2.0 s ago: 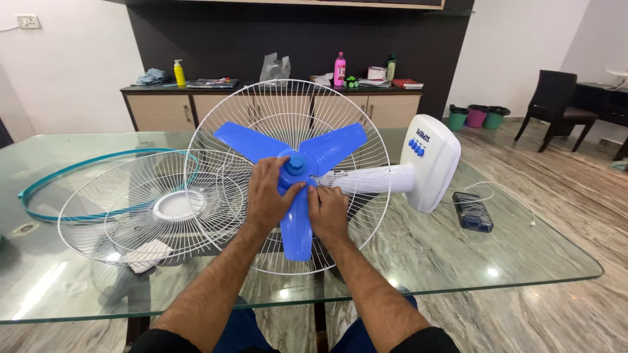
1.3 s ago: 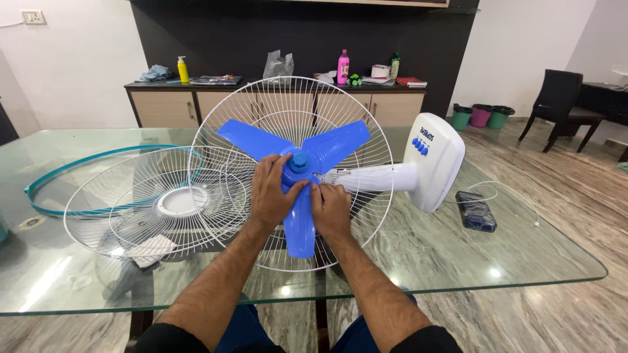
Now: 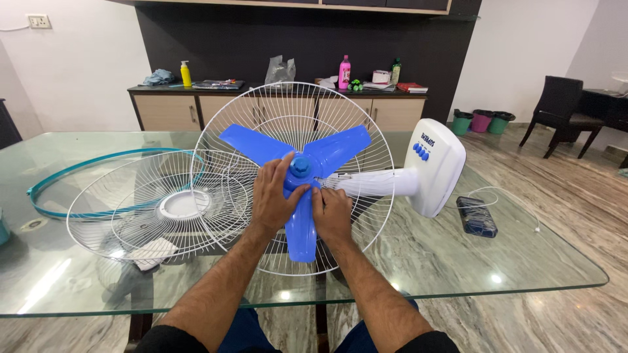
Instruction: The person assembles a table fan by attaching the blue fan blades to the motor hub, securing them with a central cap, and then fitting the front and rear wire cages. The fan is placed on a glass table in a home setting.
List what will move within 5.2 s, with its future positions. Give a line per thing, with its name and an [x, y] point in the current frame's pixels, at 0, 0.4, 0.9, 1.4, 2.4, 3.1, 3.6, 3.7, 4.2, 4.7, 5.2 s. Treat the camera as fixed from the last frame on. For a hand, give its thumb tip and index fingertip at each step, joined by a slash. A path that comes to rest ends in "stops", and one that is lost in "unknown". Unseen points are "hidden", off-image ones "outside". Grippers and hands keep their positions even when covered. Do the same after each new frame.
left hand: [308, 190]/[290, 159] [308, 190]/[290, 166] [308, 189]/[287, 168] [308, 191]/[288, 160] [308, 190]/[287, 172] [306, 196]/[278, 161] stops
right hand: [314, 192]/[315, 201] [314, 192]/[316, 201] [314, 192]/[316, 201] [313, 192]/[315, 201] [314, 192]/[316, 202] [304, 184]/[319, 166] [296, 178]/[301, 159] [296, 178]/[293, 159] [296, 179]/[304, 159] [300, 179]/[296, 157] [296, 181]/[306, 162]

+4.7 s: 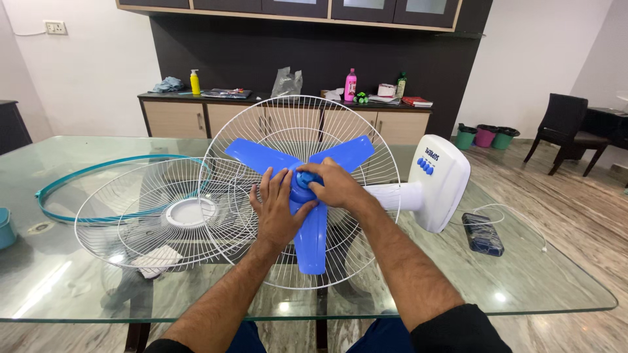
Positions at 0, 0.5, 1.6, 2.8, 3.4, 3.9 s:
right hand: [305, 188]/[302, 166] [301, 191]/[312, 172] [298, 183]/[301, 167] [295, 176]/[299, 163] [296, 178]/[306, 165] [293, 174]/[313, 168]

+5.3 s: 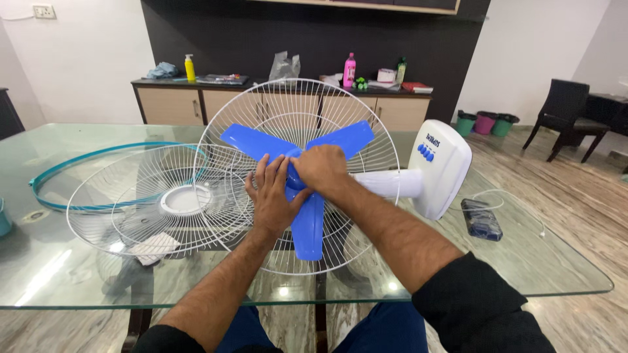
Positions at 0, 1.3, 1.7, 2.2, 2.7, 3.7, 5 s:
left hand: [312, 194]/[286, 159] [309, 195]/[286, 160] [312, 195]/[286, 161] [313, 195]/[287, 160] [310, 194]/[285, 160] [312, 196]/[288, 162] [76, 202]/[84, 206]
right hand: [293, 165]/[309, 166] [289, 159]/[305, 161] [293, 167]/[310, 158] [295, 166]/[312, 156] [290, 159]/[310, 160] [296, 171]/[306, 152] [327, 200]/[329, 181]

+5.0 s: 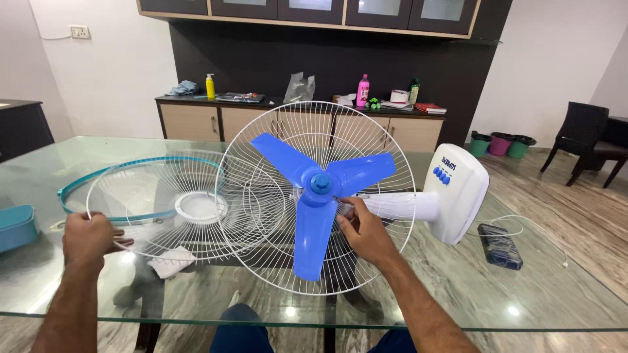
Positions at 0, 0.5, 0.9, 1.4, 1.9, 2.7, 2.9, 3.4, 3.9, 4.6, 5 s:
white wire front grille with logo disc: [199, 207] [92, 119] [96, 16] [304, 155] [311, 171] [324, 178] [319, 175] [325, 175] [326, 168] [324, 171] [323, 175]
left hand: [101, 216]/[108, 221] [47, 146]/[46, 149] [110, 128]/[100, 118] [309, 251]/[316, 247] [264, 228]/[231, 189] [244, 205]/[212, 188] [242, 202]/[215, 186] [252, 192]/[225, 188] [246, 184]/[227, 178] [246, 180]/[223, 171] [252, 182]/[227, 168]
right hand: [339, 220]/[340, 201] [349, 214]/[350, 203] [368, 144]/[354, 142] [406, 179]/[394, 180] [417, 194]/[404, 200] [409, 199]/[411, 200] [399, 191]/[411, 181] [394, 184]/[414, 174] [386, 192]/[406, 175] [388, 196]/[408, 180] [391, 198]/[411, 181]

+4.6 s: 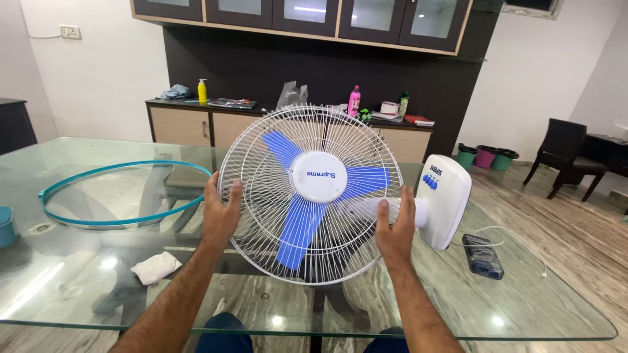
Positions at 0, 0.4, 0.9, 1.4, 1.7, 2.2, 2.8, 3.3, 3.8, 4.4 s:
teal plastic rim ring: [129, 192] [129, 192] [129, 192] [129, 192] [129, 192] [129, 192] [139, 192] [200, 60] [349, 141] [312, 162]
left hand: [239, 184]/[216, 175] [245, 186]/[220, 172] [251, 183]/[221, 174] [233, 191]/[218, 184] [190, 214]/[179, 203] [159, 228]/[144, 212] [157, 220]/[151, 216] [202, 129]/[202, 128] [300, 224]/[301, 220] [286, 229]/[281, 225]
right hand: [382, 204]/[401, 188] [384, 206]/[404, 189] [382, 199]/[406, 185] [303, 264]/[334, 204] [307, 266]/[336, 205] [312, 267]/[339, 209] [317, 260]/[341, 203] [311, 264]/[336, 208] [318, 255]/[336, 207] [381, 212]/[401, 196]

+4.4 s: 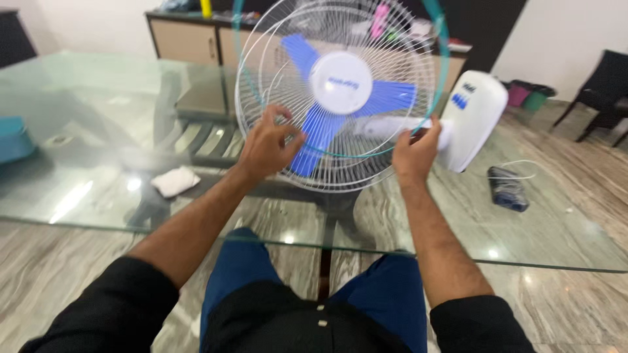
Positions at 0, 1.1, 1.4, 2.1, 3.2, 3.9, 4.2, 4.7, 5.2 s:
white wire front grille with logo disc: [341, 83] [333, 107] [340, 75] [339, 88] [338, 106] [344, 105] [343, 102] [345, 107] [348, 110]
teal plastic rim ring: [341, 54] [314, 133] [321, 105] [330, 104] [329, 96] [330, 108] [331, 103] [332, 103] [338, 104]
left hand: [303, 142]/[297, 138] [250, 145]/[249, 143] [241, 122]/[239, 114] [236, 119]/[231, 108] [237, 129]/[230, 121] [253, 122]/[230, 105] [248, 120]/[231, 103] [247, 118]/[229, 99] [237, 116]/[234, 104]
right hand: [407, 132]/[432, 114] [412, 163]/[402, 170] [424, 142]/[418, 134] [424, 145]/[421, 133] [444, 103]/[449, 91] [437, 113]/[445, 101] [435, 110]/[443, 98] [438, 115]/[446, 103] [442, 125]/[447, 115]

